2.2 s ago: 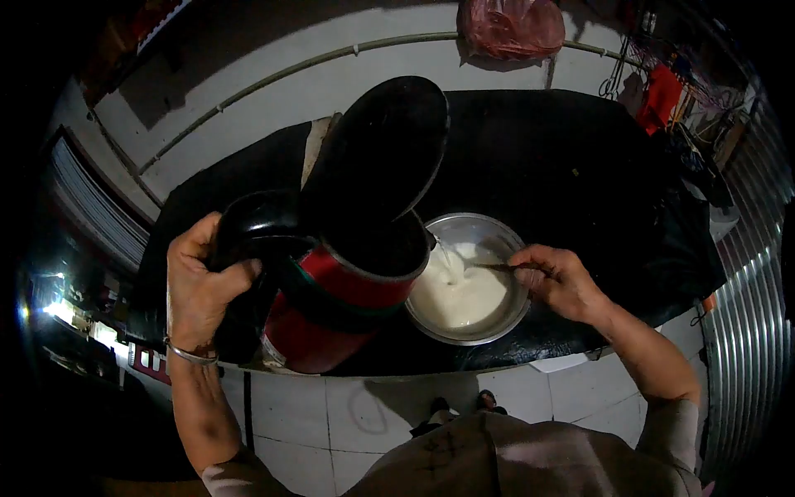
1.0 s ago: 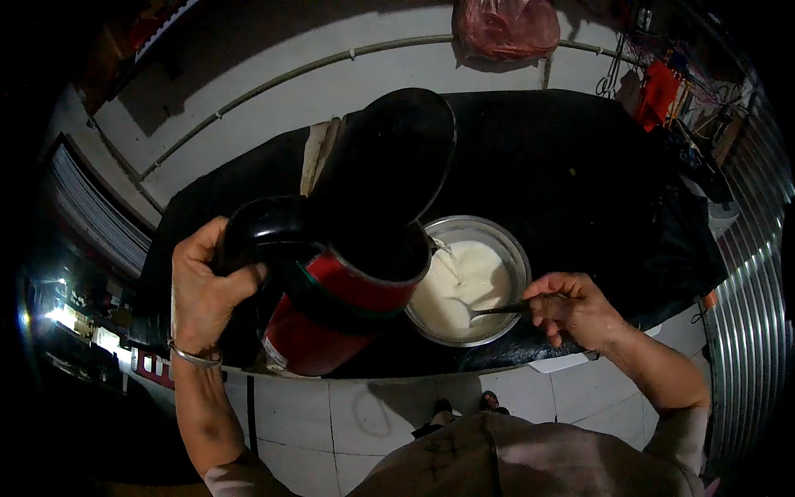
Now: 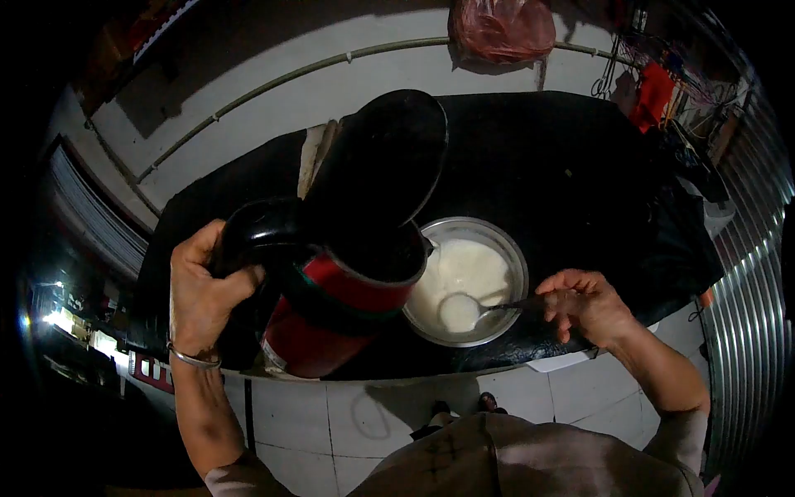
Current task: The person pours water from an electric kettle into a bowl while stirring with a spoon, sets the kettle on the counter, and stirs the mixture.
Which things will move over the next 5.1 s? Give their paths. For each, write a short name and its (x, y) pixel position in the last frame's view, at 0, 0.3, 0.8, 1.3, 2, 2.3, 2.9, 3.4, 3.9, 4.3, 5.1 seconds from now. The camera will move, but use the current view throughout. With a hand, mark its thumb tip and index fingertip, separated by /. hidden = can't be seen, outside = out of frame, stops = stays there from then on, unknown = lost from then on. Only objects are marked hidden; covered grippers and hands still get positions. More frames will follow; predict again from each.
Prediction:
metal spoon: (497, 307) (509, 259) (516, 305) (510, 251) (509, 277) (500, 255) (505, 283) (523, 290) (495, 257) (512, 283) (507, 251)
right hand: (550, 297)/(543, 298) (552, 274)/(545, 267) (548, 302)/(540, 302) (543, 258)/(536, 253) (556, 279)/(548, 276) (528, 262)/(521, 255) (550, 287)/(540, 284) (552, 291)/(544, 291) (530, 268)/(521, 264) (554, 282)/(546, 281) (534, 261)/(527, 249)

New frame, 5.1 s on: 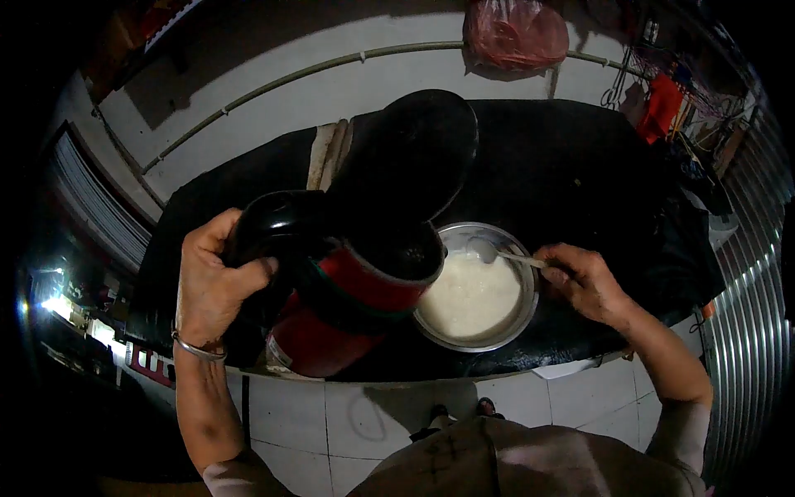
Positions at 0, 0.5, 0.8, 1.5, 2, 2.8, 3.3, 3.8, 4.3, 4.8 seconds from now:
red and black electric kettle: (352, 282) (353, 283) (352, 284) (351, 287) (350, 285) (352, 286) (355, 287) (356, 287) (369, 288) (370, 292)
metal spoon: (518, 258) (499, 311) (482, 276) (514, 289) (505, 277) (521, 278) (508, 280) (512, 269) (526, 283) (512, 282)
left hand: (267, 261)/(264, 244) (269, 261)/(266, 244) (267, 263)/(263, 246) (264, 268)/(263, 244) (263, 264)/(265, 236) (264, 265)/(265, 236) (268, 266)/(269, 235) (270, 265)/(273, 229) (280, 272)/(278, 242) (284, 268)/(285, 243)
right hand: (544, 269)/(537, 258) (539, 313)/(527, 306) (518, 289)/(502, 276) (554, 279)/(546, 282) (541, 270)/(534, 271) (550, 265)/(544, 268) (535, 269)/(530, 274) (540, 258)/(535, 262) (558, 266)/(548, 268) (536, 268)/(531, 270)

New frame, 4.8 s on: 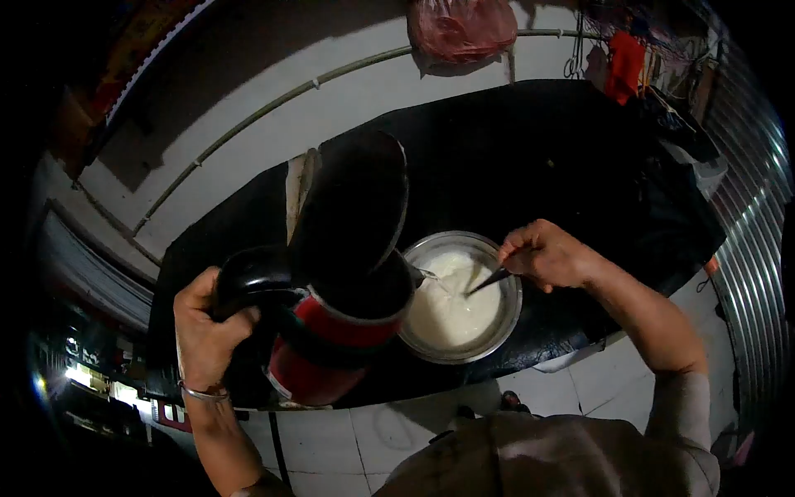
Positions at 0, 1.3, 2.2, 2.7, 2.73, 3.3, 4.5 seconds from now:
red and black electric kettle: (334, 318) (310, 307) (312, 307) (325, 311) (327, 312) (340, 314) (327, 316)
metal spoon: (488, 281) (486, 279) (484, 276) (495, 263) (489, 268) (500, 264) (499, 264)
left hand: (250, 309)/(247, 285) (237, 296)/(234, 276) (240, 294)/(236, 279) (247, 301)/(240, 284) (247, 301)/(240, 284) (255, 304)/(254, 277) (247, 301)/(242, 285)
right hand: (510, 261)/(507, 264) (514, 254)/(510, 258) (511, 253)/(507, 257) (523, 247)/(518, 251) stops

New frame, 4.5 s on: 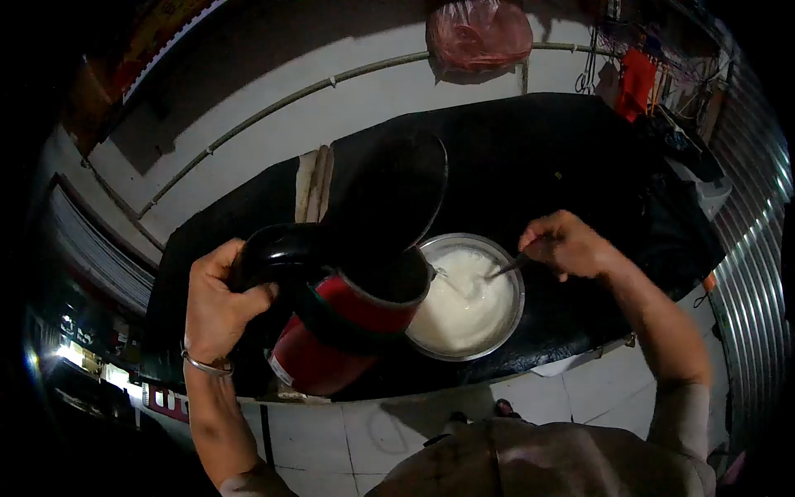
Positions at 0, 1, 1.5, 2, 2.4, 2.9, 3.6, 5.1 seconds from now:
metal spoon: (506, 268) (499, 283) (496, 267) (502, 285) (498, 276) (496, 283) (500, 282) (492, 247)
right hand: (529, 258)/(522, 260) (521, 270)/(515, 275) (522, 255)/(513, 256) (528, 264)/(518, 265) (525, 258)/(518, 259) (520, 267)/(511, 269) (529, 259)/(523, 261) (532, 247)/(522, 241)

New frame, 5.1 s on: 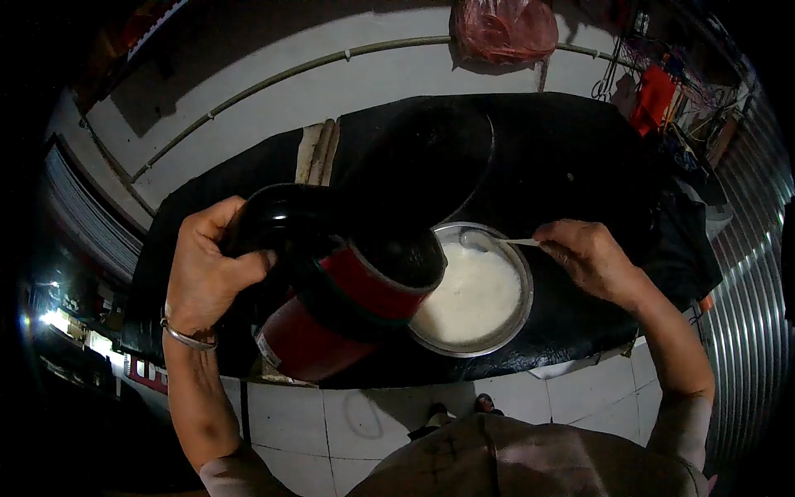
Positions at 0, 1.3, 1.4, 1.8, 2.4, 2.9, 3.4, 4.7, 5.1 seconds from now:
red and black electric kettle: (345, 282) (352, 285) (352, 286) (353, 289) (348, 287) (354, 288) (358, 288) stops
metal spoon: (508, 241) (509, 261) (522, 271) (502, 299) (500, 277) (511, 266) (519, 282) (515, 268) (521, 280)
right hand: (550, 245)/(540, 238) (539, 262)/(532, 257) (551, 272)/(546, 271) (531, 292)/(525, 297) (528, 267)/(521, 273) (537, 262)/(531, 267) (549, 267)/(541, 269) (539, 261)/(531, 262) (546, 265)/(538, 268)

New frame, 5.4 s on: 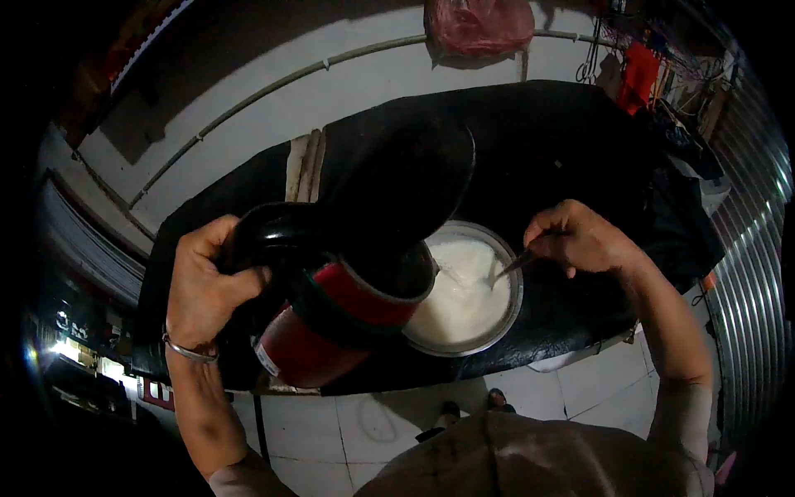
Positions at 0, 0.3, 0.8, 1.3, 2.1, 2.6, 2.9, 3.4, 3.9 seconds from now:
red and black electric kettle: (342, 294) (341, 294) (330, 294) (329, 296) (320, 290) (312, 290) stops
metal spoon: (512, 266) (508, 268) (497, 274) (493, 267) (511, 266) (503, 274) (500, 272) (493, 257) (499, 259)
left hand: (262, 271)/(262, 248) (261, 272)/(263, 248) (257, 265)/(261, 244) (257, 267)/(258, 250) (246, 268)/(245, 246) (241, 265)/(244, 243) (237, 264)/(238, 242) stops

